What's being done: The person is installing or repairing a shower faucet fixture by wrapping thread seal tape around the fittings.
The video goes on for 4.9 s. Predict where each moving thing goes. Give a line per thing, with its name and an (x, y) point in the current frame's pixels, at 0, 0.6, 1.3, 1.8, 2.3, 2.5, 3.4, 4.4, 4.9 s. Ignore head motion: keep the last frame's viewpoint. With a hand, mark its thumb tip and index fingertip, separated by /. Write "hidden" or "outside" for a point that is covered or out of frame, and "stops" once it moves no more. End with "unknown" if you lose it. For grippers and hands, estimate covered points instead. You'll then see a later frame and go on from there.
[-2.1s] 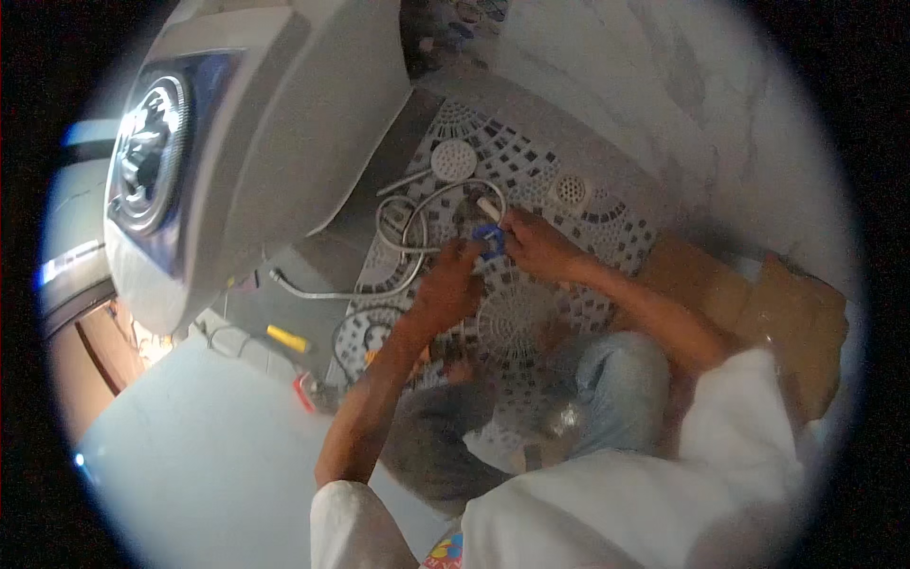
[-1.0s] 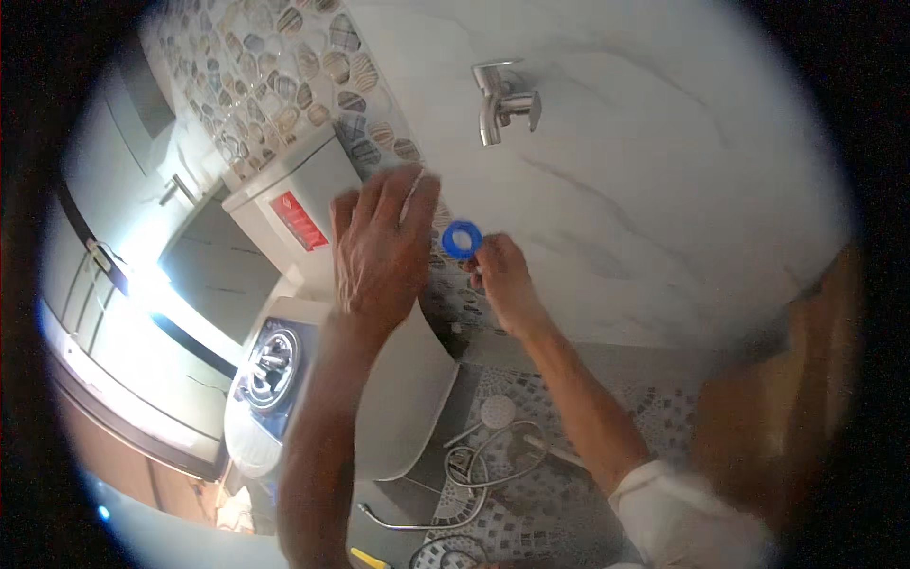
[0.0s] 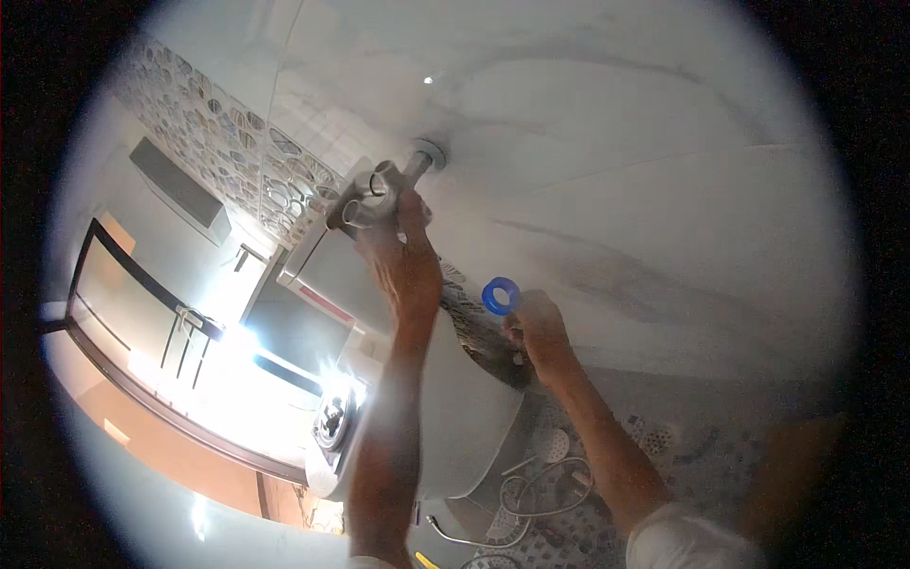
blue spool of thread seal tape: (500, 296) (490, 298) (523, 271) (508, 279) (488, 290) (489, 294) (518, 272) (518, 269) (513, 265)
chrome two-way faucet: (381, 191) (417, 193) (400, 191) (402, 197) (409, 190) (420, 193) (399, 191) (396, 198) (384, 185)
left hand: (428, 202)/(407, 198) (381, 227)/(396, 181) (450, 197)/(429, 199) (457, 220)/(420, 189) (436, 214)/(437, 170) (415, 172)/(400, 136) (435, 238)/(411, 217) (399, 192)/(392, 156) (401, 216)/(391, 187)
right hand: (514, 299)/(511, 308) (503, 306)/(500, 313) (541, 279)/(531, 276) (523, 285)/(514, 286) (502, 293)/(494, 293) (505, 297)/(500, 300) (535, 279)/(526, 278) (535, 278)/(526, 274) (532, 274)/(523, 271)

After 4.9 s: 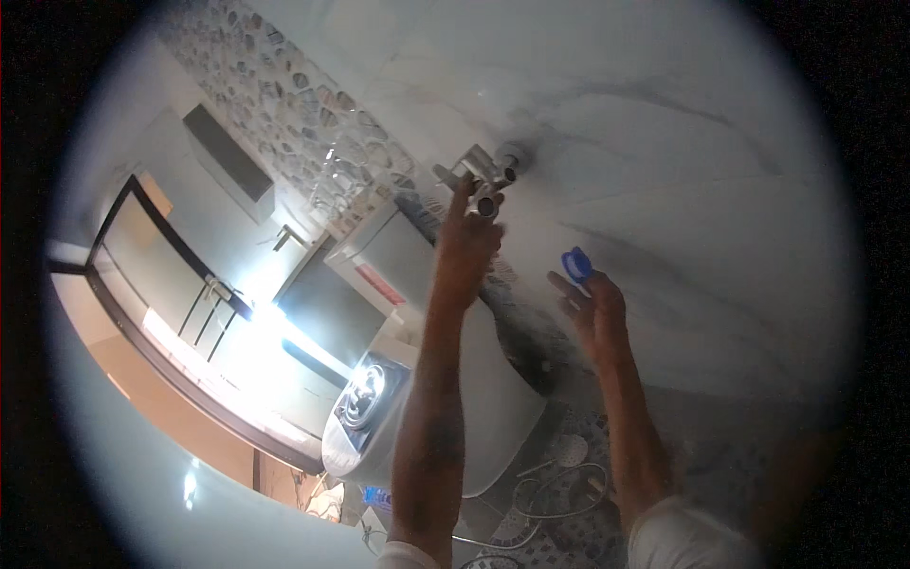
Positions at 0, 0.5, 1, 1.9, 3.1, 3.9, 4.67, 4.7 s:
blue spool of thread seal tape: (576, 265) (587, 263) (595, 264) (572, 268) (590, 259) (592, 256) (603, 255) (610, 254)
chrome two-way faucet: (483, 175) (491, 190) (497, 196) (498, 182) (493, 187) (526, 188) (492, 190) (500, 190)
left hand: (491, 205)/(480, 180) (524, 191)/(507, 196) (558, 218)/(524, 166) (470, 139)/(476, 139) (512, 232)/(505, 218) (515, 168)/(506, 147) (503, 214)/(506, 211) (517, 221)/(520, 219)
right hand: (592, 274)/(582, 272) (603, 270)/(593, 269) (606, 269)/(595, 267) (591, 277)/(579, 275) (607, 268)/(595, 264) (611, 265)/(601, 262) (624, 264)/(612, 259) (627, 264)/(615, 259)

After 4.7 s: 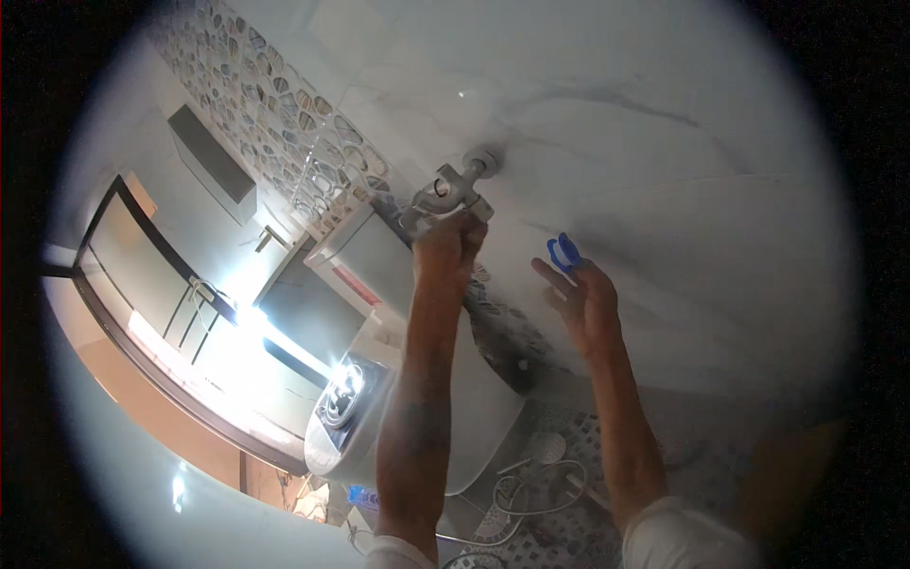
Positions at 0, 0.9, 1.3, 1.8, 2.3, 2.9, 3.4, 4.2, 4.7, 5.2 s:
blue spool of thread seal tape: (563, 252) (516, 265) (408, 333) (413, 405) (423, 380) (475, 432) (545, 510) (502, 519) (495, 521) (496, 524)
chrome two-way faucet: (454, 192) (475, 308) (435, 385) (418, 433) (427, 433) (485, 476) (530, 549) hidden hidden hidden
left hand: (470, 222)/(474, 219) (461, 320)/(458, 300) (399, 404)/(389, 379) (392, 442)/(373, 427) (409, 467)/(393, 453) (470, 488)/(470, 477) (521, 554)/(522, 549) (498, 524)/(505, 510) (492, 521)/(496, 509) (488, 524)/(488, 510)
right hand: (580, 261)/(569, 256) (527, 270)/(515, 268) (427, 358)/(416, 346) (420, 398)/(411, 399) (426, 394)/(431, 390) (482, 434)/(490, 435) (551, 508)/(557, 505) (512, 520)/(507, 513) stops

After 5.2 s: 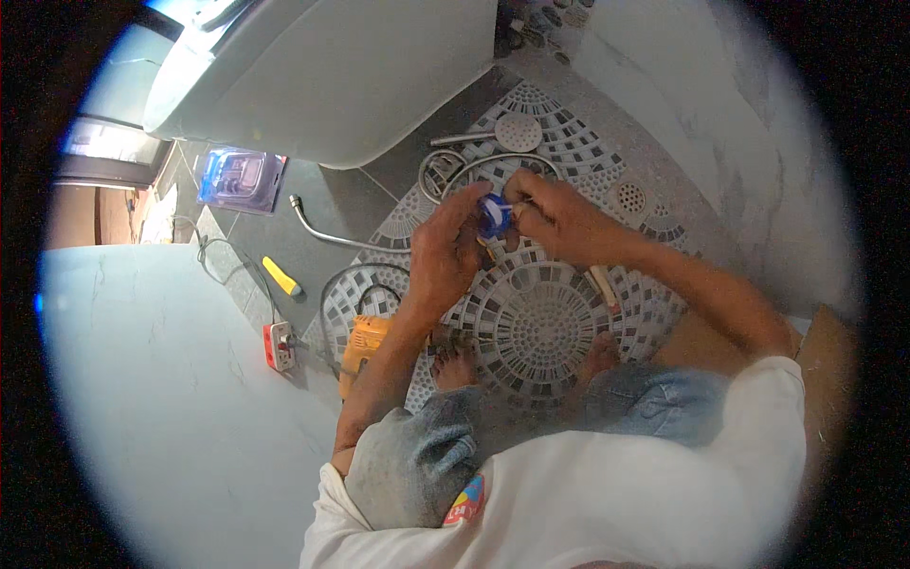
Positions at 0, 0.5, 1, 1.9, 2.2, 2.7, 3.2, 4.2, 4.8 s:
blue spool of thread seal tape: (493, 215) (480, 212) (482, 217) (498, 205) (499, 201) (488, 204) (492, 206) (469, 202) (497, 222)
left hand: (476, 212)/(480, 187) (462, 207)/(459, 184) (468, 217)/(468, 196) (482, 212)/(473, 202) (484, 219)/(475, 208) (484, 230)/(469, 203) (494, 228)/(477, 196) (462, 211)/(449, 186) (463, 213)/(486, 193)
right hand: (518, 214)/(517, 209) (507, 217)/(512, 166) (510, 238)/(485, 206) (533, 204)/(519, 179) (537, 211)/(529, 189) (531, 188)/(527, 184) (511, 224)/(514, 168) (527, 206)/(510, 182) (520, 262)/(501, 192)

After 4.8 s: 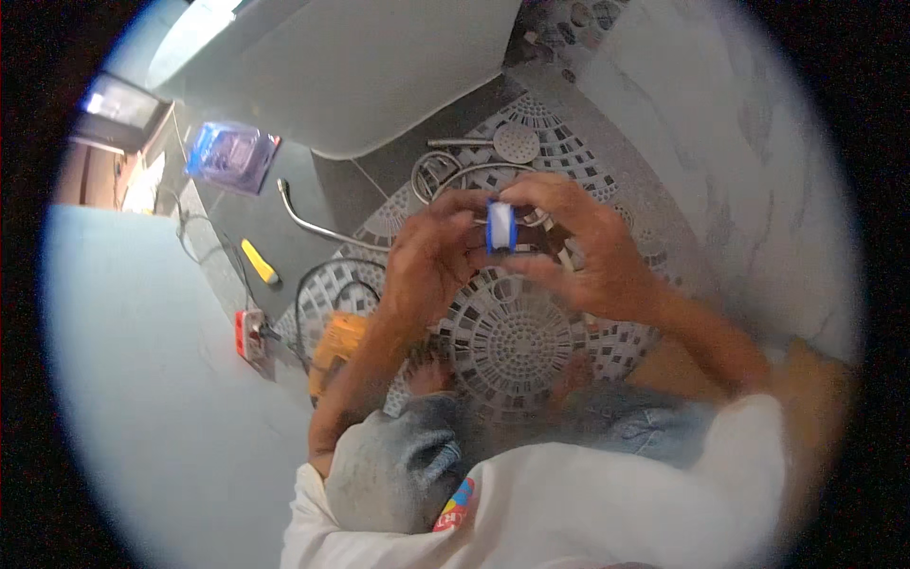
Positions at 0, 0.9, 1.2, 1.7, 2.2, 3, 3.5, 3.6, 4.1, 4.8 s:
blue spool of thread seal tape: (499, 226) (522, 212) (523, 218) (529, 234) (539, 230) (532, 237) (538, 235) (539, 232) (541, 243) (541, 253)
left hand: (466, 213)/(488, 197) (514, 234)/(510, 194) (518, 246)/(513, 199) (538, 263)/(527, 207) (536, 260)/(525, 215) (536, 259)/(530, 239) (533, 264)/(536, 245) (533, 266)/(540, 245) (537, 270)/(538, 251) (537, 285)/(532, 260)
right hand: (518, 268)/(509, 196) (533, 250)/(534, 181) (548, 242)/(535, 211) (544, 224)/(544, 210) (554, 206)/(555, 203) (551, 225)/(552, 219) (562, 201)/(563, 201) (560, 202)/(559, 205) (578, 190)/(573, 192) (587, 169)/(580, 171)

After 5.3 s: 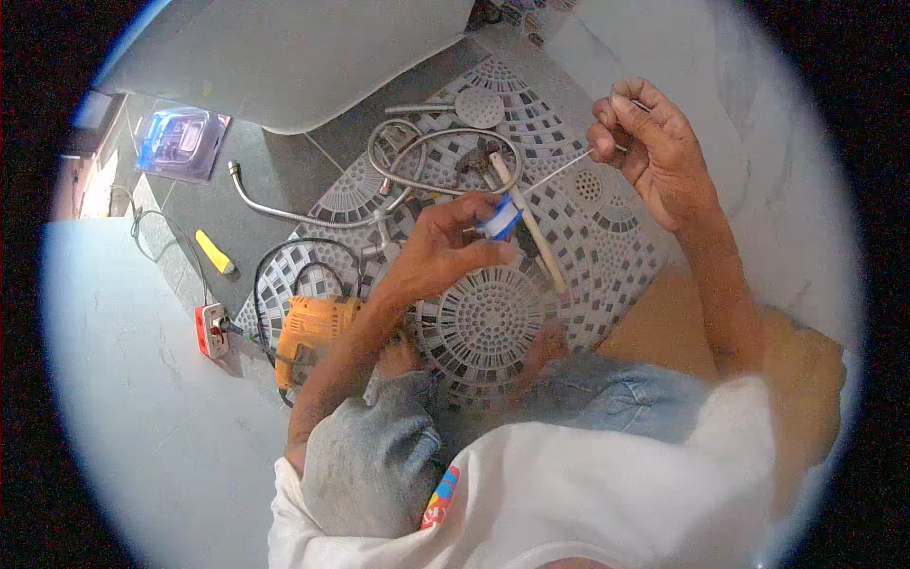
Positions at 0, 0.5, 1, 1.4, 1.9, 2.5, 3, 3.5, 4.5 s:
blue spool of thread seal tape: (500, 219) (481, 211) (460, 202) (428, 202) (388, 200) (399, 196) (272, 196) (220, 229) (273, 217)
left hand: (506, 257)/(510, 218) (493, 246)/(494, 209) (467, 233)/(469, 195) (437, 228)/(439, 191) (395, 219)/(395, 186) (397, 219)/(401, 182) (277, 204)/(274, 182) (212, 230)/(212, 220) (276, 227)/(276, 215)
right hand: (623, 100)/(612, 100) (693, 84)/(686, 85) (707, 93)/(704, 91) (726, 109)/(725, 109) (678, 150)/(681, 147) (492, 150)/(491, 90) (644, 142)/(642, 141) (562, 198)/(562, 188) (481, 277)/(492, 239)

